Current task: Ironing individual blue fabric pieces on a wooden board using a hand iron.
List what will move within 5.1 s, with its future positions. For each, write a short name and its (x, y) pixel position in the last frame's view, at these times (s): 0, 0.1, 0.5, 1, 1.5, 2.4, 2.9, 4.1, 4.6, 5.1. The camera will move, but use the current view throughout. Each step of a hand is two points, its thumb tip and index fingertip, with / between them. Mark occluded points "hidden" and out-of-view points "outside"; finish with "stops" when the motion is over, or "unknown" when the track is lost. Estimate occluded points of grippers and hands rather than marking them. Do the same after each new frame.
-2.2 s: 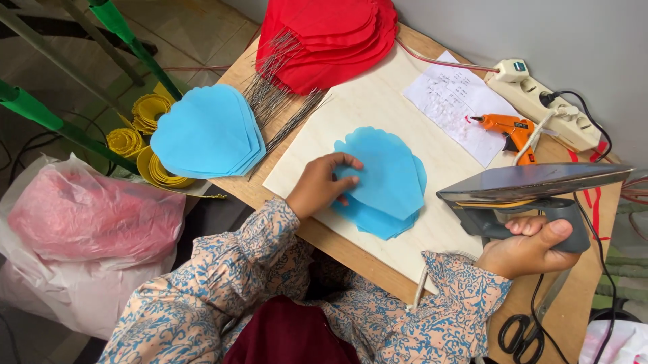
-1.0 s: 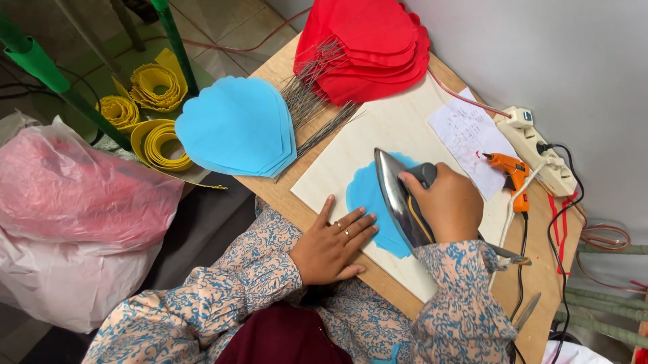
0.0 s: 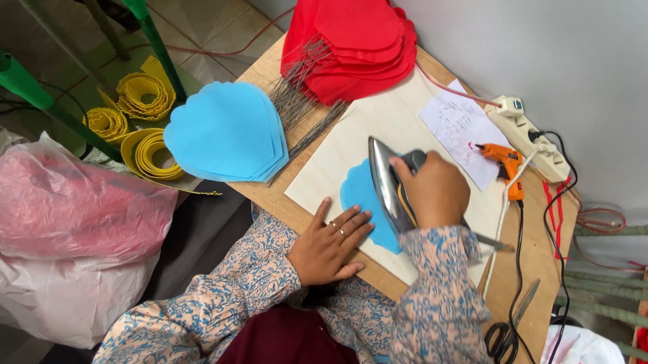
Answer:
grey hand iron: (399, 190) (400, 184) (394, 195) (392, 209) (391, 213) (385, 204) (387, 214) (396, 228) (398, 252) (405, 224)
left hand: (364, 266)/(371, 225) (363, 265)/(370, 224) (364, 266)/(368, 227) (360, 259)/(364, 230) (336, 232)/(336, 212) (335, 234)/(348, 211) (333, 234)/(345, 211) (365, 169)/(369, 165) stops
right hand: (394, 162)/(427, 172) (398, 154)/(427, 164) (390, 168)/(425, 172) (386, 188)/(422, 189) (384, 190)/(419, 193) (379, 181)/(412, 185) (380, 197)/(410, 193) (385, 219)/(407, 207) (391, 249)/(410, 234) (399, 213)/(419, 205)

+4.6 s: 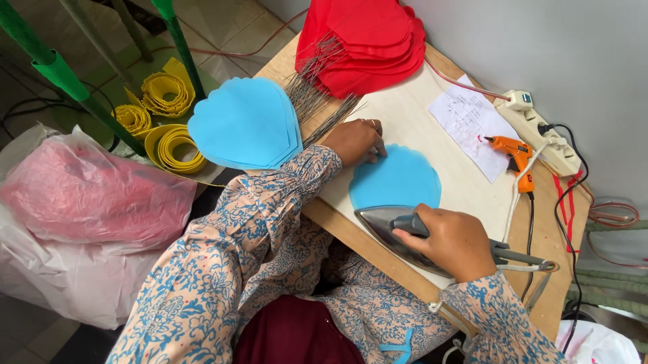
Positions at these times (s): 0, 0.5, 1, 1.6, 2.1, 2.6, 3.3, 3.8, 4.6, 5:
grey hand iron: (407, 235) (413, 209) (442, 249) (416, 172) (432, 184) (522, 174) (529, 186) (526, 185) (476, 186) (405, 190)
blue fabric petal: (395, 188) (395, 188) (395, 188) (395, 188) (395, 188) (408, 192) (371, 103) (262, 69) (243, 119) (243, 119)
left hand: (372, 160)/(379, 155) (371, 158)/(380, 153) (369, 156)/(378, 152) (375, 227)/(382, 215) (390, 225)/(385, 209) (385, 207)/(385, 211) (350, 76)/(362, 67) (236, 77)/(244, 83) (286, 203)/(304, 186) (367, 247)/(375, 213)
right hand: (400, 232)/(418, 218) (408, 197)/(427, 190) (437, 247)/(455, 230) (411, 149)/(441, 151) (428, 162)/(455, 166) (556, 164)/(566, 180) (570, 190)/(568, 206) (569, 186)/(567, 203) (474, 170)/(507, 169) (399, 172)/(428, 172)

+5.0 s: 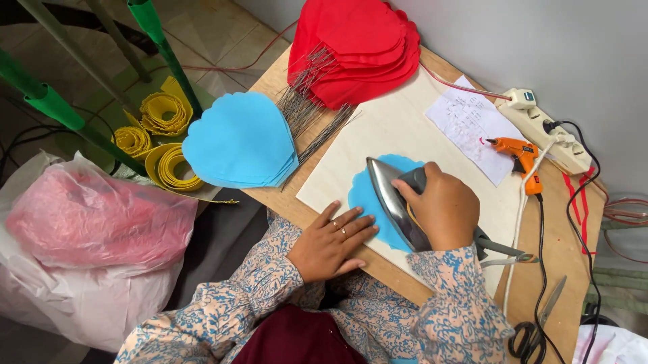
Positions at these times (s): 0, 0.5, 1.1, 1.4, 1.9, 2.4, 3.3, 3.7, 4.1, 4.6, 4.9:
grey hand iron: (405, 202) (403, 198) (401, 192) (399, 195) (397, 193) (398, 190) (392, 207) (390, 215) (391, 220) (408, 242) (431, 260)
left hand: (368, 264)/(376, 227) (371, 268)/(380, 229) (370, 268)/(374, 229) (370, 266)/(373, 228) (367, 265)/(370, 229) (367, 263)/(369, 228) (362, 262)/(359, 225) (335, 150)/(351, 143) (373, 162)/(373, 152) stops
right hand: (398, 184)/(429, 182) (396, 177)/(430, 180) (395, 167)/(429, 171) (394, 173)/(428, 177) (393, 169)/(427, 173) (395, 163)/(425, 170) (389, 183)/(420, 190) (384, 197)/(416, 186) (384, 204)/(412, 191) (399, 243)/(415, 225) (426, 267)/(440, 245)

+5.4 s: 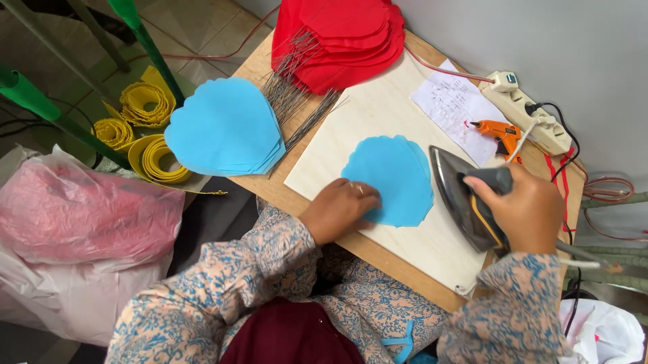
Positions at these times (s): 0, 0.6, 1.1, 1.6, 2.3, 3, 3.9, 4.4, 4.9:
grey hand iron: (474, 199) (508, 176) (526, 187) (521, 189) (503, 182) (400, 183) (398, 164) (409, 161) (471, 142)
blue fabric petal: (388, 180) (397, 180) (399, 175) (379, 127) (227, 111) (227, 127) stops
left hand: (372, 226)/(377, 208) (379, 230)/(378, 201) (370, 195)/(382, 194) (362, 127)/(360, 121) (216, 126)/(227, 129) (338, 230)/(346, 216) (365, 239)/(367, 205) (365, 239)/(366, 203) (362, 214)/(363, 198)
right hand: (469, 180)/(497, 181) (545, 164)/(556, 172) (569, 185)/(566, 197) (562, 186)/(562, 197) (543, 177)/(553, 189) (393, 167)/(423, 157) (389, 145)/(422, 142) (403, 139)/(433, 137) (475, 114)/(503, 129)

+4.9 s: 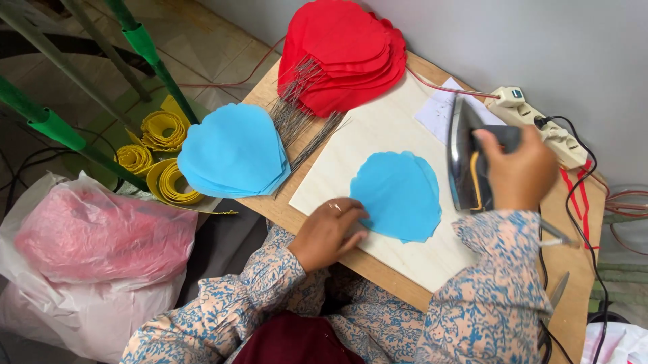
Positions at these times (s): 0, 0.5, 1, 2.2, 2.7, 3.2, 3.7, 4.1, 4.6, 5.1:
grey hand iron: (476, 158) (532, 183) (535, 187) (537, 189) (525, 191) (518, 193) (440, 210) (403, 213) (410, 209) (465, 197)
blue fabric petal: (395, 195) (397, 195) (403, 187) (401, 176) (261, 85) (229, 147) stops
left hand: (366, 233)/(367, 217) (384, 217)/(379, 215) (383, 185)/(389, 178) (381, 176)/(375, 177) (238, 72)/(236, 66) (210, 160)/(219, 163) (339, 243)/(347, 230) (370, 262)/(375, 234) (369, 262)/(374, 232) (373, 195)/(377, 186)
right hand: (478, 130)/(508, 144) (573, 181)/(583, 187) (575, 189)/(580, 200) (575, 192)/(582, 203) (572, 187)/(587, 197) (564, 185)/(564, 192) (430, 191)/(463, 190) (396, 196)/(422, 186) (404, 191)/(434, 183) (466, 171)/(501, 176)

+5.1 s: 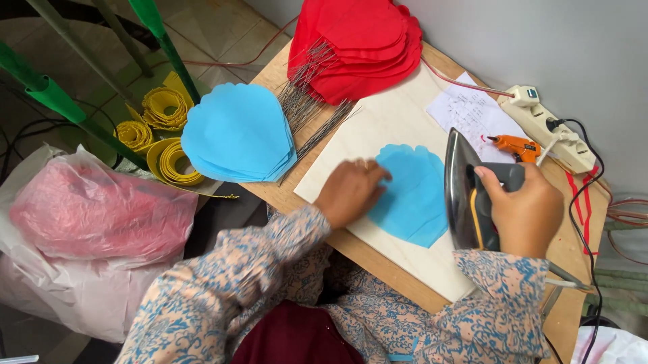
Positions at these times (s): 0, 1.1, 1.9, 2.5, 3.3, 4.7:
grey hand iron: (476, 194) (464, 227) (456, 184) (444, 177) (438, 178) (439, 178)
left hand: (382, 187)/(387, 178) (393, 153)/(401, 142) (384, 151)/(397, 128) (386, 149)/(394, 132) (380, 203)/(384, 184) (379, 205)/(381, 188)
right hand: (479, 168)/(515, 175) (453, 216)/(483, 209) (452, 171)/(473, 155) (440, 162)/(461, 146) (433, 161)/(453, 146) (425, 163)/(461, 158)

